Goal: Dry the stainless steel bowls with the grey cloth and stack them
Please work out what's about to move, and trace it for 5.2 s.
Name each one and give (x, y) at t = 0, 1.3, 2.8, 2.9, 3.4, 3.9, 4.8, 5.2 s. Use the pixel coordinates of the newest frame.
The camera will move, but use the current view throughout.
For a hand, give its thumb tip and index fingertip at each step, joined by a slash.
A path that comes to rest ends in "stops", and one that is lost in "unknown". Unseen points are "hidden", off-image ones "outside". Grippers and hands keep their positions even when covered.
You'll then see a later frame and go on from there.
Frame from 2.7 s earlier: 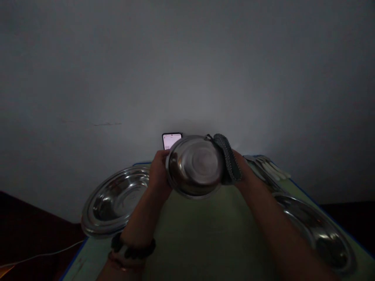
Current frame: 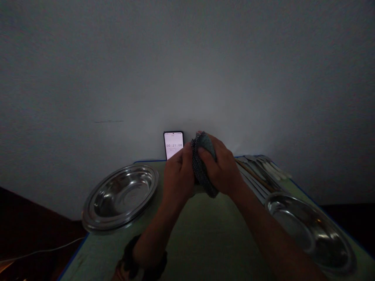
stainless steel bowl: (197, 165) (199, 169) (199, 161) (197, 159) (194, 162) (203, 190) (195, 190) (195, 145)
grey cloth: (204, 162) (212, 158) (225, 156) (225, 157) (222, 152) (201, 166) (204, 158) (207, 154)
left hand: (192, 145)/(196, 164) (178, 144)/(193, 148) (203, 185)/(207, 188) (201, 182)/(207, 179) (180, 148)/(185, 140) (187, 155)/(198, 162) (190, 158)/(199, 153) (187, 144)/(184, 123)
right hand: (201, 148)/(195, 137) (206, 142)/(203, 146) (215, 146)/(212, 145) (215, 151)/(212, 144) (216, 148)/(212, 138) (202, 159)/(197, 145) (197, 158)/(200, 157) (208, 144)/(200, 146)

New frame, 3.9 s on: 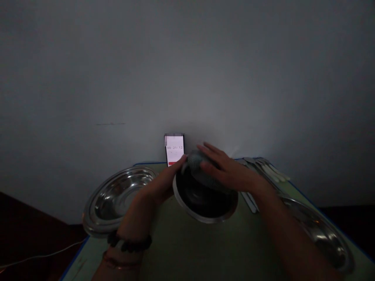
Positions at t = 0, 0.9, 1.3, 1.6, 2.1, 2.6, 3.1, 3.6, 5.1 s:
stainless steel bowl: (204, 192) (197, 192) (196, 147) (196, 145) (193, 156) (193, 161) (194, 162) (189, 150) (185, 149)
grey cloth: (202, 168) (205, 160) (208, 156) (209, 155) (218, 154) (219, 155) (218, 155) (214, 150) (209, 153)
left hand: (189, 157)/(199, 164) (192, 161)/(201, 155) (189, 147)/(186, 127) (186, 142)/(182, 130) (181, 144)/(185, 132) (184, 147)/(187, 140) (181, 145)/(184, 138) (170, 151)/(165, 141) (173, 144)/(170, 133)
right hand: (203, 162)/(198, 147) (198, 160)/(201, 159) (208, 147)/(201, 149) (206, 147)/(205, 146) (211, 152)/(210, 146) (213, 152)/(211, 149) (212, 152)/(210, 147) (210, 146)/(208, 145) (206, 149)/(203, 146)

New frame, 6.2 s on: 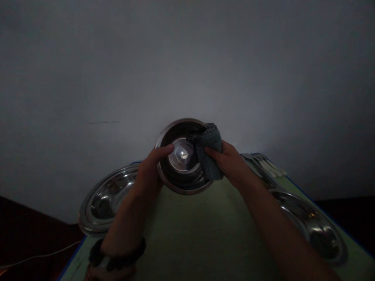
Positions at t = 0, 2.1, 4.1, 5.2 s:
stainless steel bowl: (185, 155) (205, 156) hidden (233, 205)
grey cloth: (210, 151) (196, 145) (231, 223) (231, 223)
stainless steel bowl: (305, 226) (305, 226) (305, 226) (236, 185)
left hand: (170, 142)/(175, 142) (185, 145)/(188, 136) unknown
right hand: (205, 148)/(203, 144) (187, 156)/(183, 141) (233, 204)/(225, 181) (252, 173)/(248, 171)

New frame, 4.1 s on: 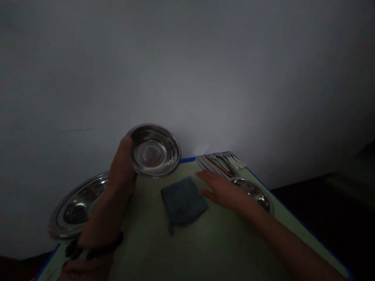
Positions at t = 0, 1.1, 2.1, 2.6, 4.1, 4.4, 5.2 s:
stainless steel bowl: hidden (199, 193) (268, 205) (263, 213) hidden hidden hidden
grey cloth: (183, 202) (183, 202) (183, 202) (183, 202) (183, 169) (184, 156) (183, 164)
stainless steel bowl: (253, 196) (202, 177) (269, 194) (263, 205) stops
stainless steel bowl: (85, 204) (85, 204) (85, 204) (85, 204) (152, 164) (171, 170) (173, 174)
right hand: (202, 194)/(196, 176) (215, 167)/(213, 166) (258, 181)/(258, 182) (239, 179)/(235, 169) (191, 164)/(194, 153) (189, 153)/(189, 153) (188, 158)/(192, 158)

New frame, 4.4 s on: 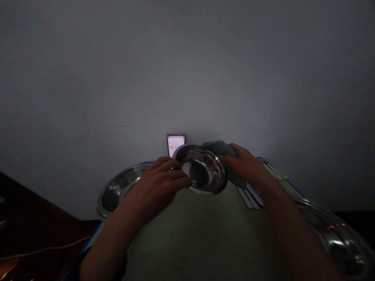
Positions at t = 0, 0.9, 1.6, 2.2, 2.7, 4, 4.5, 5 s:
grey cloth: (226, 159) (220, 168) (206, 180) (211, 179) (207, 166) (210, 179) (203, 180) (208, 175)
stainless steel bowl: (199, 169) (201, 174) (201, 188) (200, 186) (205, 189) (197, 183) (197, 173) (200, 172)
left hand: (182, 182)/(192, 186) (180, 163)/(185, 153) (189, 190)/(188, 177) (190, 192)/(188, 174) (194, 192)/(193, 175) (186, 187)/(184, 171) (192, 183)/(182, 167) (190, 180)/(184, 168)
right hand: (220, 153)/(219, 154) (218, 158)/(221, 159) (203, 181)/(204, 159) (206, 177)/(206, 159) (211, 155)/(213, 147) (205, 165)/(208, 166) (204, 168)/(206, 171) (211, 165)/(212, 165)

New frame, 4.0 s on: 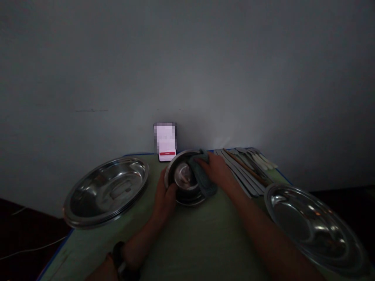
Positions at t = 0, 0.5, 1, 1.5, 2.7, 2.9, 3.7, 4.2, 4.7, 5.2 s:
stainless steel bowl: (187, 178) (188, 167) (191, 165) (193, 165) (192, 164) stops
left hand: (175, 183)/(173, 166) (183, 179)/(171, 161) (180, 176)/(174, 161) (184, 178)/(175, 163) (184, 177)/(176, 166) (186, 179)/(177, 166) stops

